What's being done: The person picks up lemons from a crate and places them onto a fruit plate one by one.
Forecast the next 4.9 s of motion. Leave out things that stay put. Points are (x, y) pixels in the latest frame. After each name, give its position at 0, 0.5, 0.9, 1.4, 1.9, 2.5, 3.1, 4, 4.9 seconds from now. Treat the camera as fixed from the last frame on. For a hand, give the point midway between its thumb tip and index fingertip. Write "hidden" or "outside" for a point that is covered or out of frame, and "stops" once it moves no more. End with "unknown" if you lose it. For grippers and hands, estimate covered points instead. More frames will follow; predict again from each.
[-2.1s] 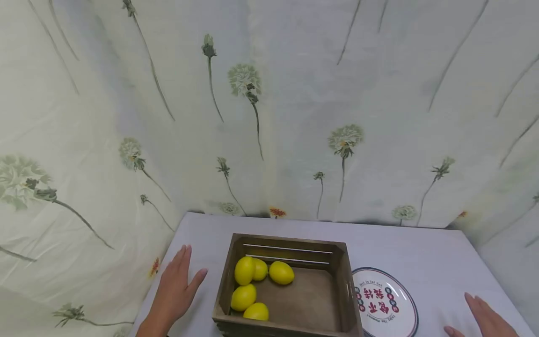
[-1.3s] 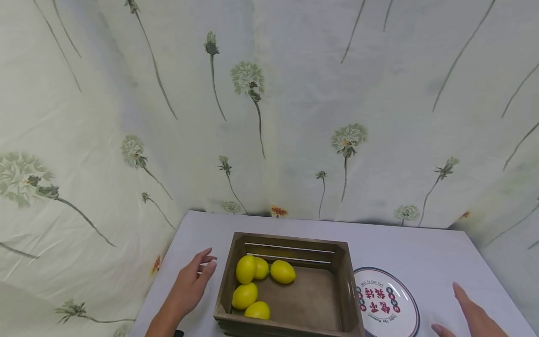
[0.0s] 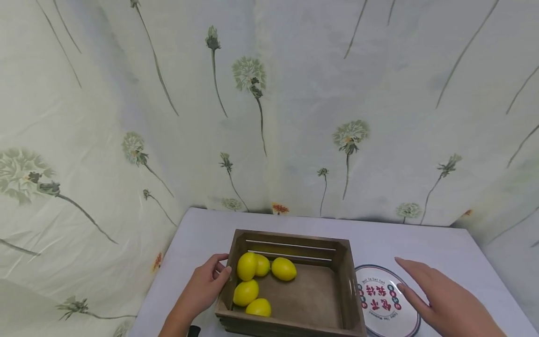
right hand: (400, 274) (376, 260) (353, 254) (323, 255) (315, 264) (297, 261) (288, 264) (287, 265) (289, 273)

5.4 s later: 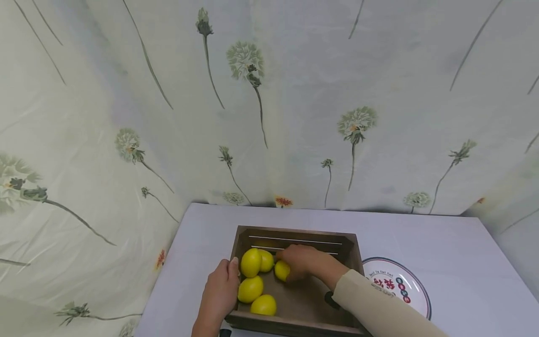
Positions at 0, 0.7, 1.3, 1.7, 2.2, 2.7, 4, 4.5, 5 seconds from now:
yellow lemon: (283, 271) (283, 268) (280, 264) (295, 262) (306, 267) (321, 274) (363, 282) (378, 281) (389, 283)
right hand: (293, 268) (291, 266) (289, 261) (302, 260) (312, 264) (324, 271) (360, 278) (375, 277) (384, 276)

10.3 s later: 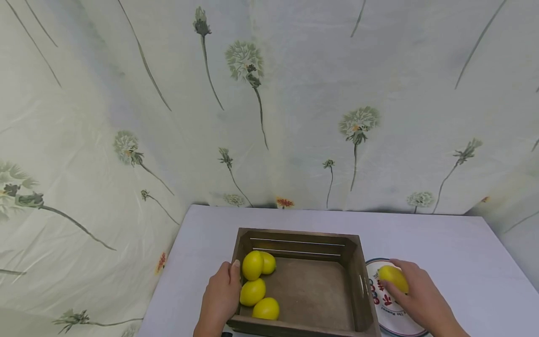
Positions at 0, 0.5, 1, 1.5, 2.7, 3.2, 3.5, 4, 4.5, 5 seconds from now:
right hand: (390, 268) (385, 259) (377, 253) (361, 250) (327, 268) (325, 288) (325, 293) (309, 287) (279, 271) (269, 267)

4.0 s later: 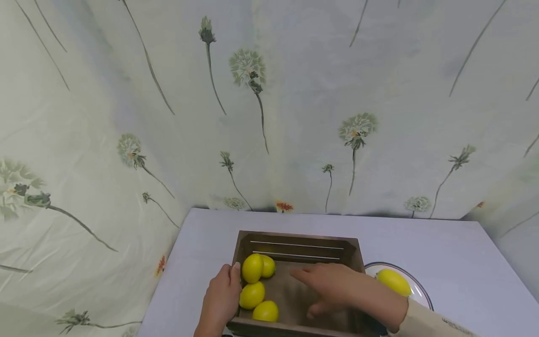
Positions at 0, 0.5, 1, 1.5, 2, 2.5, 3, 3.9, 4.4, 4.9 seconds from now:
yellow lemon: (268, 266) (268, 266) (268, 266) (265, 267) (262, 265) (266, 266) (280, 279) (273, 274) (271, 269) (269, 265)
right hand: (309, 289) (279, 273) (269, 270) (271, 272) (273, 275) (274, 281) (287, 283) (279, 274) (277, 269) (274, 264)

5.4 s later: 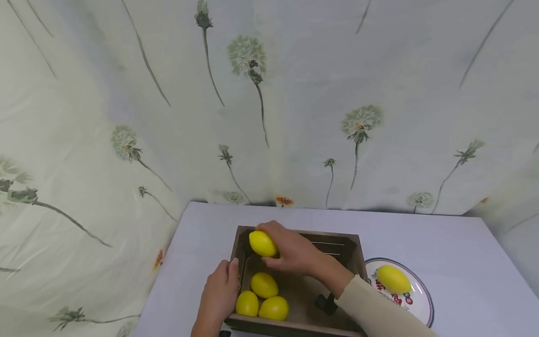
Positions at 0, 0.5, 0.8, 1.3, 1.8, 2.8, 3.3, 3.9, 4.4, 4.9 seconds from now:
yellow lemon: (264, 243) (268, 232) (271, 229) (270, 231) (273, 226) (312, 238) (391, 255) (428, 274) (425, 283) (426, 295)
right hand: (272, 243) (276, 230) (279, 229) (276, 230) (278, 227) (314, 236) (388, 250) (430, 266) (429, 275) (428, 290)

